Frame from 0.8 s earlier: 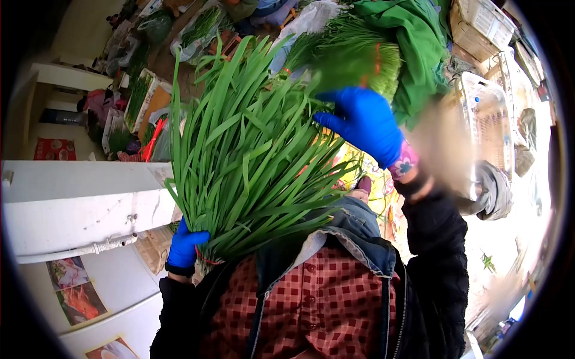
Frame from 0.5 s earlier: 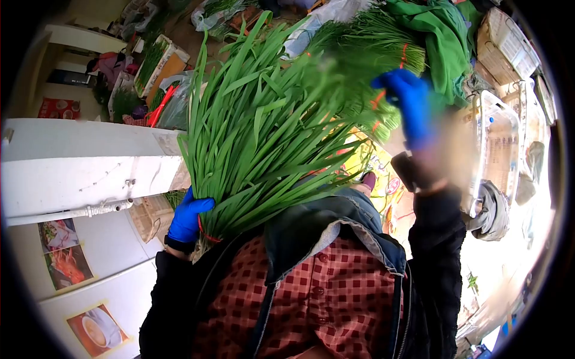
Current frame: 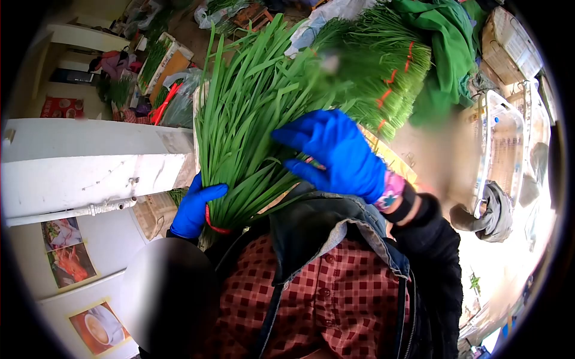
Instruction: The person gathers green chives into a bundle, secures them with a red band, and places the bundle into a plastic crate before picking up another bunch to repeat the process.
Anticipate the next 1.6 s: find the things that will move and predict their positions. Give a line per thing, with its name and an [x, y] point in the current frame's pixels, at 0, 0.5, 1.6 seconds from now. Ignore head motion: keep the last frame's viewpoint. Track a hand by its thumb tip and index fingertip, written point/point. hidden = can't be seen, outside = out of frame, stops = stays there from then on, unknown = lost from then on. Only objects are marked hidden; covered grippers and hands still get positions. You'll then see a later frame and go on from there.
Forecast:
right hand: [290, 163]/[288, 138] [283, 190]/[285, 171] [250, 186]/[241, 161]

